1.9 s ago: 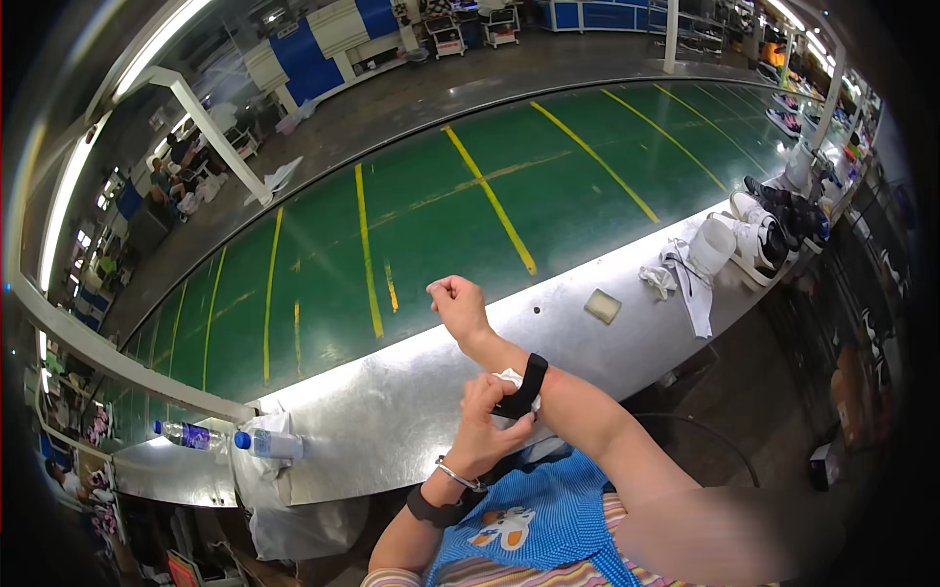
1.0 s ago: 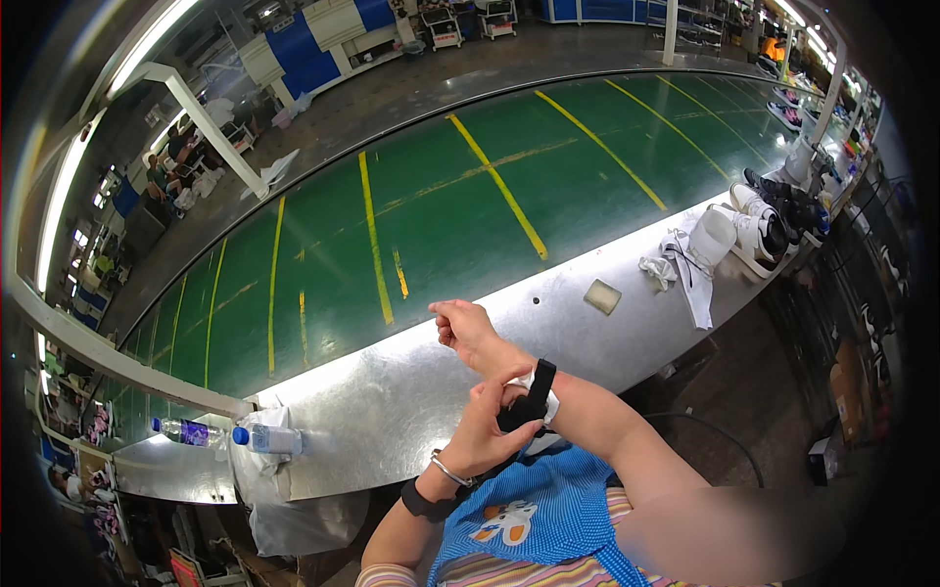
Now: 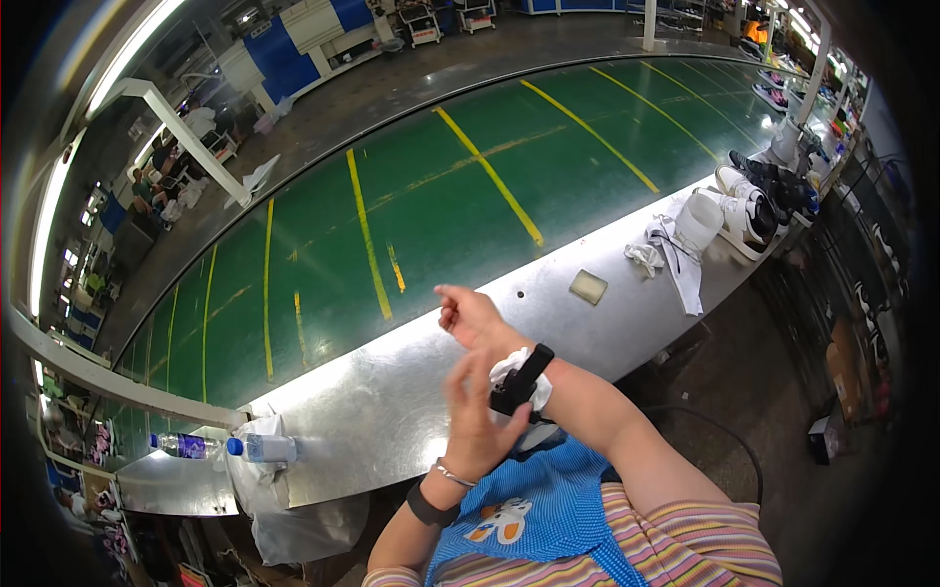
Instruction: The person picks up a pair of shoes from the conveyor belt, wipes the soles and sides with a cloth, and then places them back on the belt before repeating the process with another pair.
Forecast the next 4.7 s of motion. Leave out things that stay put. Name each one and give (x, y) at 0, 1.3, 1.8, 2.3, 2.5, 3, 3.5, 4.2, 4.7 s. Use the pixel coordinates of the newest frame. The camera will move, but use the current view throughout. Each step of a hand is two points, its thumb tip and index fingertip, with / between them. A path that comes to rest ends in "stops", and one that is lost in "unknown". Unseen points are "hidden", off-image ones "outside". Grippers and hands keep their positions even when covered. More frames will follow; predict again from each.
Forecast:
left hand: (516, 406)/(486, 351) (486, 376)/(475, 352) (370, 332)/(370, 326) (437, 306)/(437, 292) (419, 301)/(425, 291) (394, 389)/(380, 365) (417, 411)/(389, 389) (421, 402)/(391, 379) unknown
right hand: (439, 290)/(441, 294) (491, 263)/(487, 264) (419, 474)/(408, 440) (438, 453)/(429, 424) (436, 459)/(424, 431) (505, 414)/(501, 397) (535, 397)/(538, 396) (535, 390)/(562, 387) (533, 389)/(562, 386)

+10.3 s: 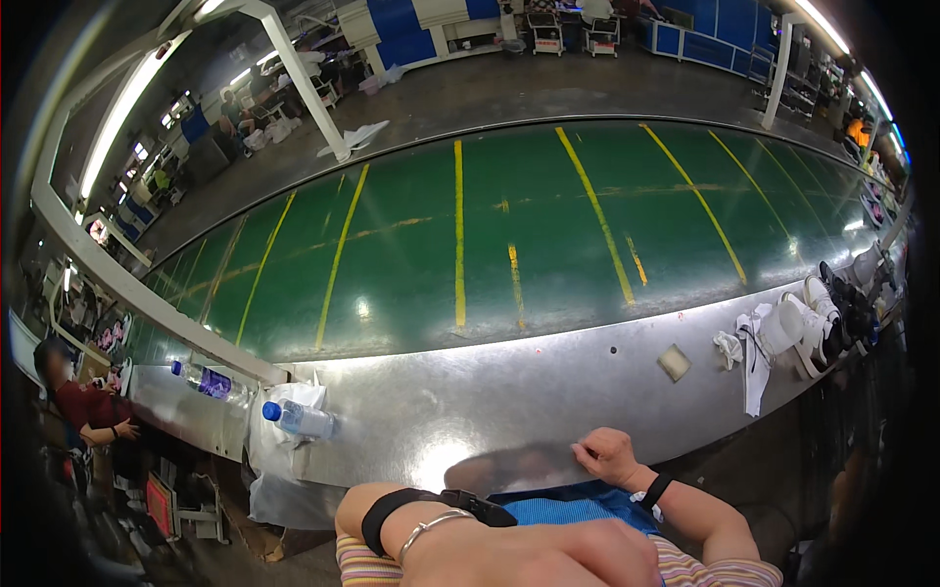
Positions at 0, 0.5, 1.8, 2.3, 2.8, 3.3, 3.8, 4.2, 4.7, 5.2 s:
right hand: (577, 448)/(589, 453) (570, 442)/(580, 446) (588, 434)/(609, 444) stops

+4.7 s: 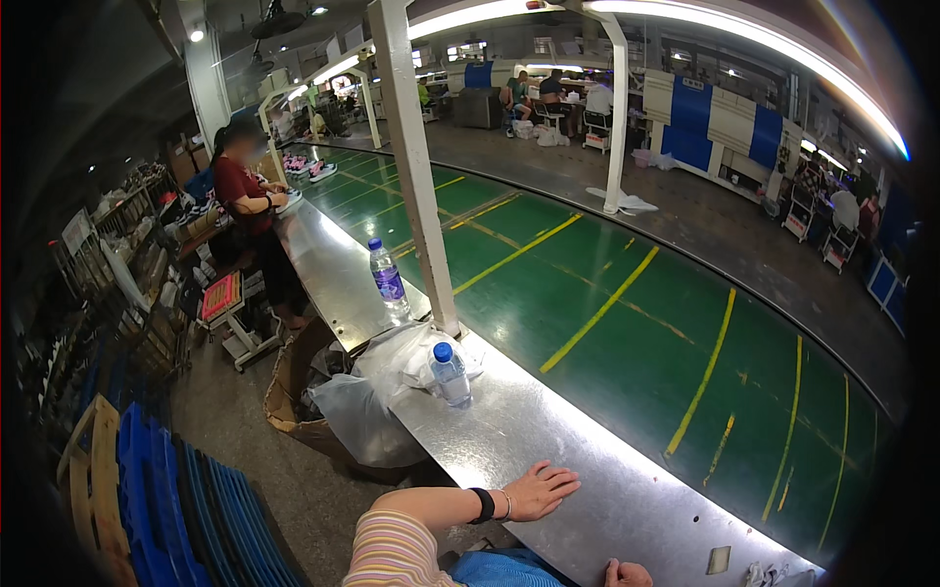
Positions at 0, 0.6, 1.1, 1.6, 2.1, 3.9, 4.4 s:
left hand: (557, 502)/(576, 483) (556, 501)/(576, 482) (555, 501)/(576, 482) (548, 491)/(568, 477) (542, 484)/(562, 470) stops

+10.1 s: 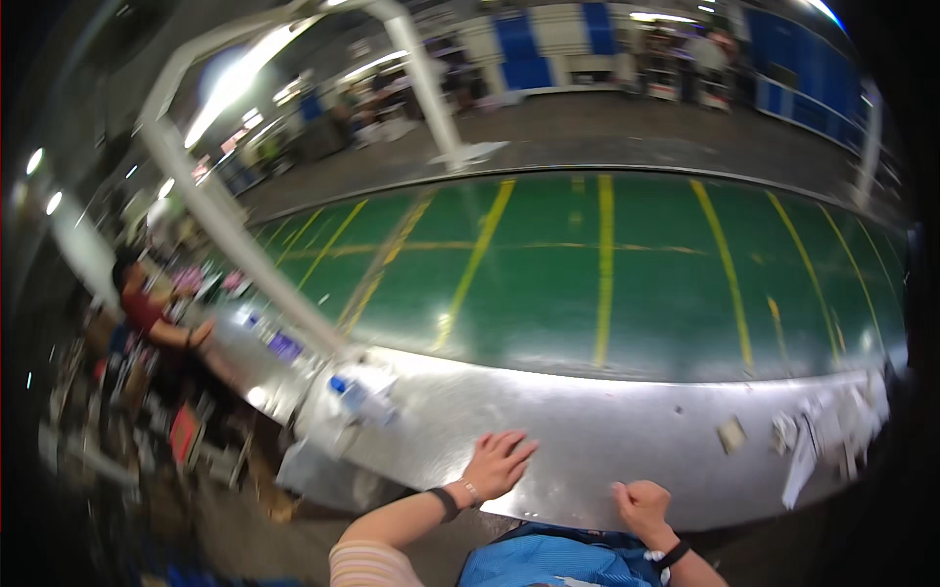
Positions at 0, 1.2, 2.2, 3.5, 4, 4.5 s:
thin-framed eyeglasses: hidden (801, 427) (821, 437) hidden hidden hidden
left hand: (518, 463)/(529, 442) (695, 409)/(706, 402) (810, 404)/(819, 396) unknown
right hand: (613, 489)/(626, 505) (803, 457)/(806, 449) (835, 462)/(841, 454) unknown

